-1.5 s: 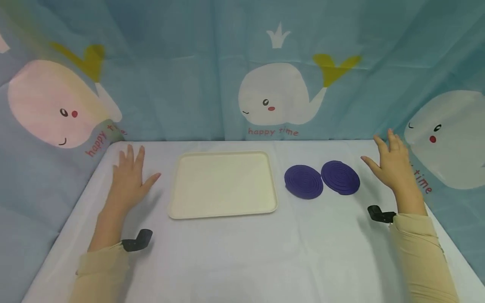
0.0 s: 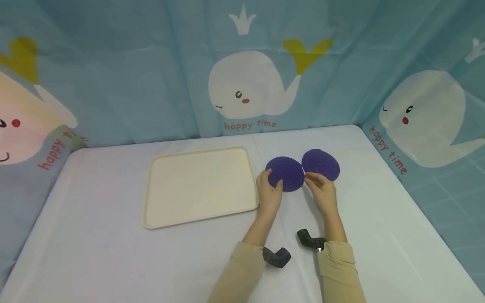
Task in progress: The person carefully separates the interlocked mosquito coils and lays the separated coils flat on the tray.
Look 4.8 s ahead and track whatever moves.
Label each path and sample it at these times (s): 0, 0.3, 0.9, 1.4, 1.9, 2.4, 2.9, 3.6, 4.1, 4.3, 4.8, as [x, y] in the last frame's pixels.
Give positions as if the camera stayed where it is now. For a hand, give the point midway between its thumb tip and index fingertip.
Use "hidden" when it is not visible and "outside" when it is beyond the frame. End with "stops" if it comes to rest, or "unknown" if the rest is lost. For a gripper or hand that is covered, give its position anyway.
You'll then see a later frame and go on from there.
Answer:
purple spiral mosquito coil: [285, 173] [289, 175] [292, 179] [263, 166] [230, 157] [217, 156] [224, 159] [228, 160] stops
purple spiral mosquito coil: [285, 173] [289, 175] [292, 179] [263, 166] [230, 157] [217, 156] [224, 159] [228, 160] stops
left hand: [271, 176] [271, 176] [277, 182] [253, 164] [218, 156] [204, 156] [210, 157] [215, 159] stops
right hand: [303, 177] [304, 177] [302, 176] [275, 159] [241, 147] [228, 152] [229, 159] [232, 159] stops

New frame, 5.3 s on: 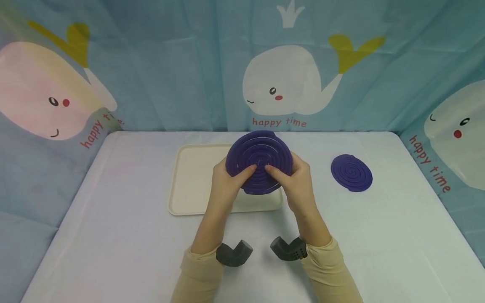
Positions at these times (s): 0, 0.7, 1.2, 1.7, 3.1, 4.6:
left hand: [247, 161] [239, 156] [238, 156] [237, 156] [221, 152] [244, 158]

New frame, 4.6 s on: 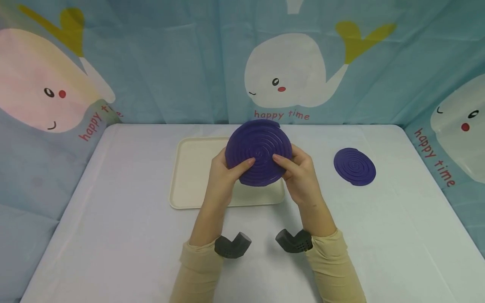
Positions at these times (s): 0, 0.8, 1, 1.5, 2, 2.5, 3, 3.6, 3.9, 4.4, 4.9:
purple spiral mosquito coil: [258, 152] [263, 155] [263, 155] [263, 156] [268, 162] [266, 159] [266, 159] [265, 159] [264, 161] [264, 159] [264, 163]
purple spiral mosquito coil: [258, 152] [263, 155] [263, 155] [265, 156] [270, 162] [266, 159] [267, 159] [267, 159] [266, 160] [266, 158] [266, 162]
left hand: [246, 152] [250, 156] [250, 156] [251, 159] [253, 163] [253, 161] [255, 161] [255, 159] [251, 158] [238, 156] [246, 166]
right hand: [270, 152] [269, 154] [269, 156] [268, 157] [271, 162] [271, 160] stops

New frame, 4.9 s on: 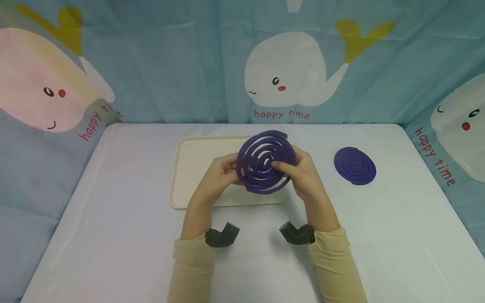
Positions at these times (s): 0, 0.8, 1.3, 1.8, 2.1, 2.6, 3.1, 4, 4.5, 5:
purple spiral mosquito coil: [264, 162] [259, 159] [262, 178] [260, 182] [259, 176] [263, 164] [264, 163] [260, 163] [260, 161] [257, 161]
purple spiral mosquito coil: [267, 162] [262, 157] [264, 177] [262, 181] [262, 175] [266, 161] [267, 161] [265, 161] [265, 159] [261, 159]
right hand: [268, 157] [272, 149] [274, 156] [270, 167] [273, 165] [279, 156] [279, 155] [275, 160] [275, 159] [269, 162]

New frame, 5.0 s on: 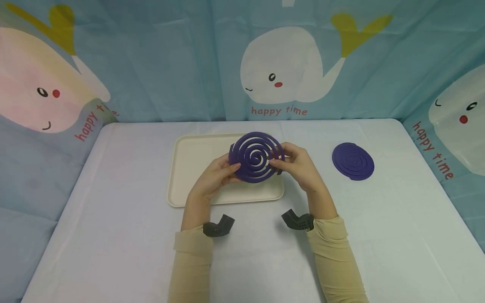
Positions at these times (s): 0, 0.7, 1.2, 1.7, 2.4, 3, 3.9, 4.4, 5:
purple spiral mosquito coil: [254, 158] [252, 157] [250, 157] [240, 154] [214, 161] [211, 155] [205, 155] stops
left hand: [238, 161] [235, 160] [231, 155] [219, 152] [199, 161] [195, 159] [176, 153] [182, 147] [263, 160]
right hand: [266, 159] [266, 157] [266, 157] [268, 153] [271, 156] [269, 149] [271, 147] [297, 149] [341, 158]

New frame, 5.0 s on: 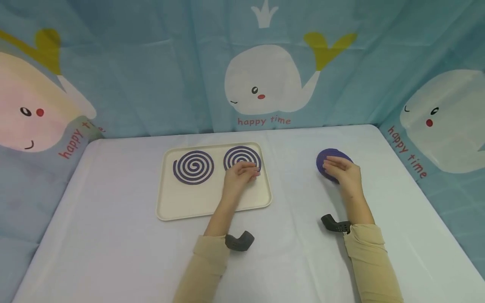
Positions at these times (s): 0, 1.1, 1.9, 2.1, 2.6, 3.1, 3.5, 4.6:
purple interlocked double mosquito coil: [334, 164] [334, 164] [335, 166] [334, 166] [334, 168] [335, 174] [325, 170] [272, 171]
left hand: [250, 167] [311, 164] [310, 165] [309, 164] [311, 163] [320, 173] [309, 169] [259, 172]
right hand: [324, 162] [355, 168] [352, 170] [352, 171] [350, 172] [346, 171] [334, 167] [276, 170]

